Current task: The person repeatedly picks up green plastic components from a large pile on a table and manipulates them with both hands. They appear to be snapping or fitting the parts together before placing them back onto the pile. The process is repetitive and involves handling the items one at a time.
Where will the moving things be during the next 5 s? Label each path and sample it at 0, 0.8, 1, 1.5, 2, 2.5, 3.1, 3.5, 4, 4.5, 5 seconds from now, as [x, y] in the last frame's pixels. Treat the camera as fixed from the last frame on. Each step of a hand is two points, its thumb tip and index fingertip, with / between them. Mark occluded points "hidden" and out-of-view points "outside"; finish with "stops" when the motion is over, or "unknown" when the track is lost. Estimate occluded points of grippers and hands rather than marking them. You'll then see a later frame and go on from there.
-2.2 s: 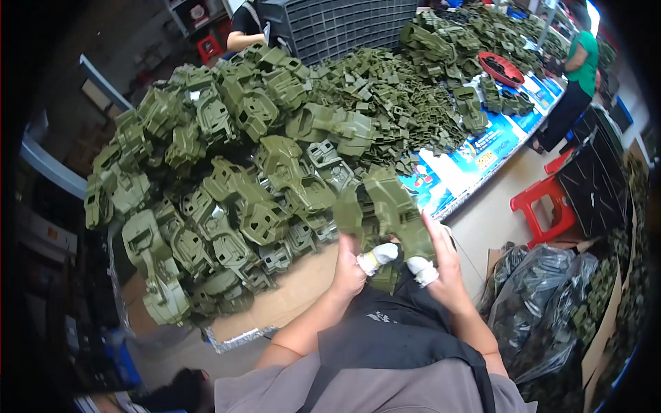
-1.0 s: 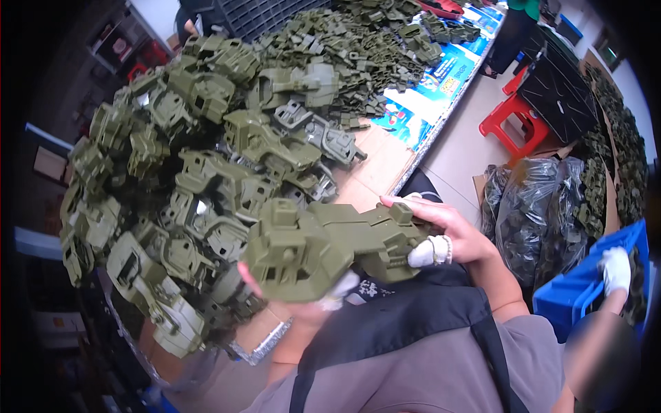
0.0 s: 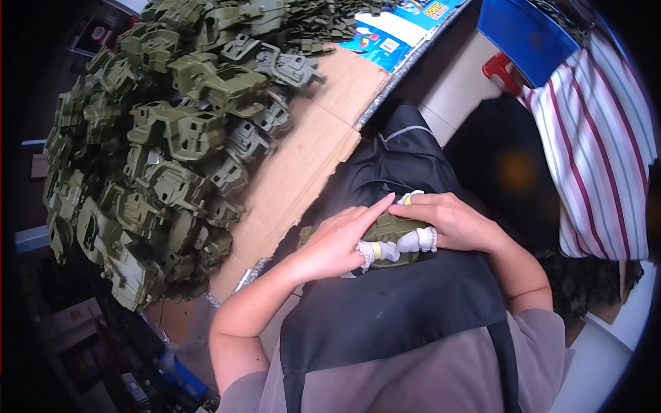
green plastic toy vehicle body: [384, 237] [400, 216] [400, 214] [381, 219] [400, 216] [399, 164] [409, 201] [404, 207] [382, 259] [417, 105] outside
left hand: [365, 249]/[389, 193] [374, 240]/[376, 195] [371, 241]/[375, 199] [379, 238]/[378, 198] [379, 225]/[375, 189] [403, 185]/[371, 133] [387, 213]/[391, 175] [371, 253]/[311, 187] [355, 288]/[288, 225] [366, 166]/[216, 110] [307, 69]/[273, 58]
right hand: [417, 238]/[393, 208] [405, 227]/[395, 189] [393, 236]/[380, 197] [403, 217]/[371, 195] [404, 202]/[374, 186] [422, 174]/[431, 123] [432, 212]/[423, 172] [437, 214]/[435, 170] [430, 264]/[429, 227] [486, 142]/[475, 100] [418, 21]/[425, 4]

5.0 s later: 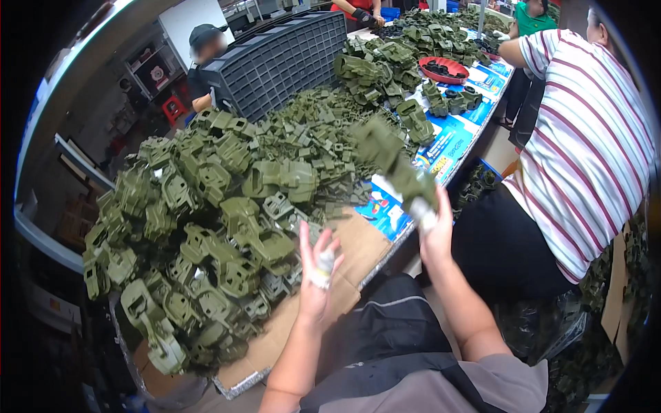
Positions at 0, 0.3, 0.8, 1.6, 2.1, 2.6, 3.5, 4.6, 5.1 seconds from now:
green plastic toy vehicle body: [395, 163] [415, 94] hidden hidden hidden hidden hidden hidden hidden
green plastic vehicle half shell: hidden hidden hidden hidden hidden hidden hidden [292, 361] [319, 327]
green plastic vehicle half shell: hidden hidden hidden hidden hidden hidden hidden [301, 352] [353, 317]
left hand: [328, 256]/[305, 226] [319, 309]/[313, 291] [339, 323]/[336, 300] [431, 347]/[435, 319] [397, 335]/[396, 310] [370, 323]/[364, 299] [242, 353]/[206, 334] [289, 390]/[298, 383] [345, 357]/[301, 325]
right hand: [419, 202]/[429, 179] [413, 117]/[422, 93] outside unknown

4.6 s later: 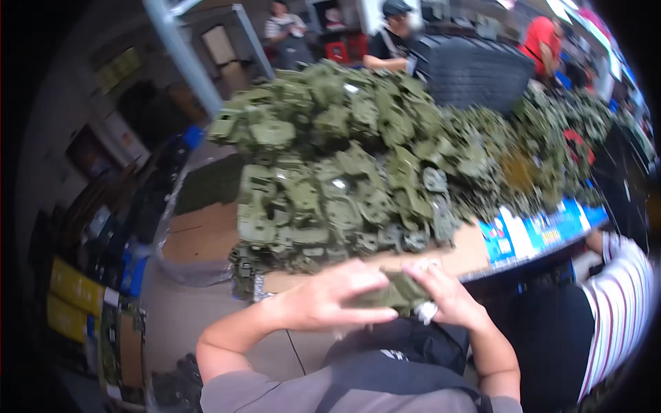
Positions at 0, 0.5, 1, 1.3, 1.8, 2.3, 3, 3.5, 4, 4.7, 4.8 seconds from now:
green plastic vehicle half shell: [380, 296] [398, 291] [381, 296] [392, 296] [392, 296] [405, 317] [410, 309] [394, 308] [395, 309] [419, 344] [417, 350]
green plastic vehicle half shell: [405, 289] [441, 294] [468, 232] [479, 245] stops
small green plastic insert: hidden hidden hidden hidden [499, 182] [435, 300] [433, 287] hidden hidden hidden hidden
small green plastic insert: hidden hidden hidden hidden hidden hidden hidden hidden [471, 214] [426, 359] [424, 366]
left hand: [358, 320]/[389, 312] [397, 329]/[388, 279] [374, 291]/[393, 295] [400, 294]/[399, 266] [392, 292]/[402, 273] [417, 323]/[428, 293] [427, 309]/[429, 284] [397, 301]/[406, 295] [398, 300]/[409, 302] [425, 323]/[432, 329] [423, 328]/[431, 339]
right hand: [423, 300]/[408, 260] [437, 328]/[458, 287] [491, 261]/[482, 225] [508, 169]/[504, 147] [511, 189]/[508, 177] [447, 317]/[442, 304] [447, 304]/[441, 289] [479, 219]/[474, 211] [477, 218]/[480, 207] [438, 376]/[433, 364] [440, 383]/[433, 372]

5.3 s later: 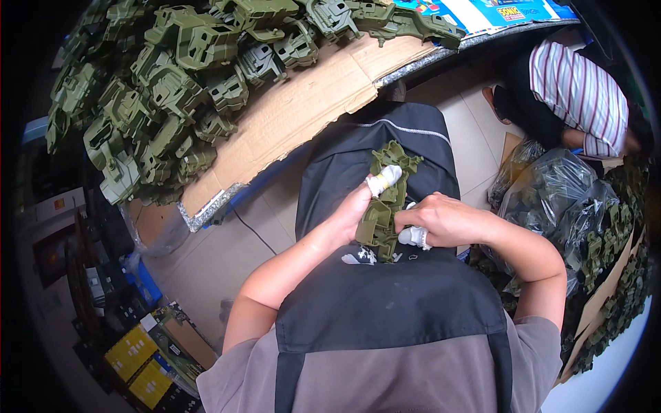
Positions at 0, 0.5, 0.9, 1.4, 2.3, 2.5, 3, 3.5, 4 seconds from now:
green plastic vehicle half shell: [385, 201] [382, 209] [362, 163] [364, 117] [359, 138] [399, 152] [381, 217] [368, 212] [381, 193]
green plastic vehicle half shell: [418, 27] [418, 27] [418, 27] [429, 54] [376, 129] [411, 142] [392, 211] [377, 206] [388, 182]
left hand: [387, 174]/[399, 179] [383, 182]/[393, 184] [357, 149]/[363, 136] [341, 110]/[361, 94] [371, 135]/[368, 117] [369, 154]/[312, 104] [376, 216]/[407, 195] [363, 218]/[396, 191] [358, 204]/[370, 147]
right hand: [419, 233]/[405, 228] [414, 238]/[400, 235] [425, 181]/[399, 156] [452, 95]/[451, 60] [414, 179]/[399, 140] [439, 187]/[443, 145] [407, 231]/[399, 203] [391, 223]/[386, 198] [419, 198]/[411, 172]

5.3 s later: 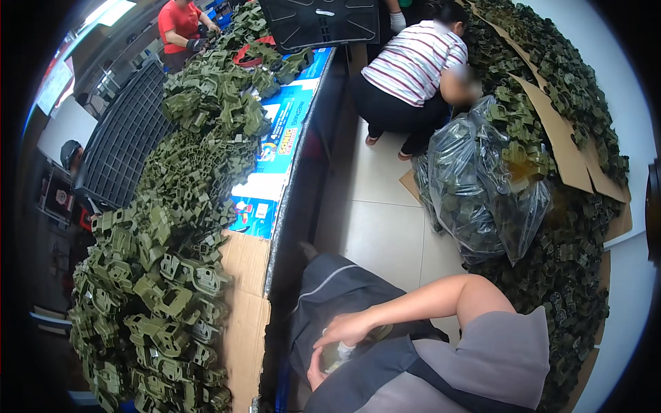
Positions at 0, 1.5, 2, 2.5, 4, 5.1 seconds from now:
green plastic vehicle half shell: [339, 354] [329, 334] [269, 253] [228, 101] hidden hidden
green plastic vehicle half shell: [335, 349] [323, 324] [261, 245] [225, 96] hidden hidden
green plastic vehicle half shell: [159, 237] [159, 237] [159, 237] [159, 237] [154, 248] [283, 290]
green plastic vehicle half shell: [154, 229] [154, 229] [154, 229] [154, 229] [172, 233] [295, 281]
left hand: [345, 368]/[318, 346] [325, 356]/[289, 332] [279, 317]/[214, 301] [271, 323]/[249, 302] [169, 251]/[109, 252] [309, 322]/[262, 294]
right hand: [347, 341]/[315, 345] [362, 324]/[336, 300] [304, 238]/[280, 209] [248, 97]/[237, 87] [331, 281]/[325, 245] [327, 314]/[314, 268]

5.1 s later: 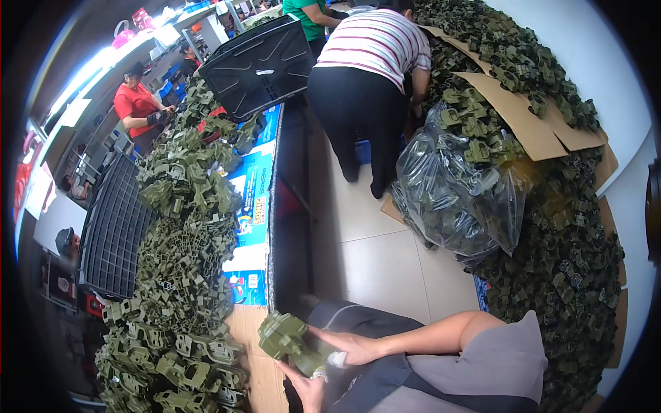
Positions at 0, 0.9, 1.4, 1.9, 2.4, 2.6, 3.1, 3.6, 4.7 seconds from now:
green plastic vehicle half shell: [287, 349] [276, 380] [281, 374] [300, 372] [311, 373] [311, 372] [300, 381] [303, 379] [341, 379]
green plastic vehicle half shell: [296, 339] [234, 253] stops
small green plastic insert: hidden [249, 290] [249, 288] [294, 338] [306, 340] [306, 338] hidden hidden hidden
small green plastic insert: hidden hidden hidden hidden hidden hidden [228, 308] [232, 307] [356, 379]
left hand: [321, 370]/[272, 356] [267, 387]/[283, 366] [272, 373]/[271, 355] [304, 361]/[289, 341] [326, 364]/[303, 343] [327, 363]/[303, 342] [281, 377]/[296, 363] [293, 381]/[311, 366] [329, 371]/[340, 363]
right hand: [333, 360]/[308, 324] [269, 245]/[236, 237] [260, 285]/[250, 287] [314, 327]/[296, 335] [327, 329]/[308, 337] [326, 328]/[307, 335] [246, 305]/[228, 306] [248, 306]/[239, 305] [376, 380]/[370, 385]

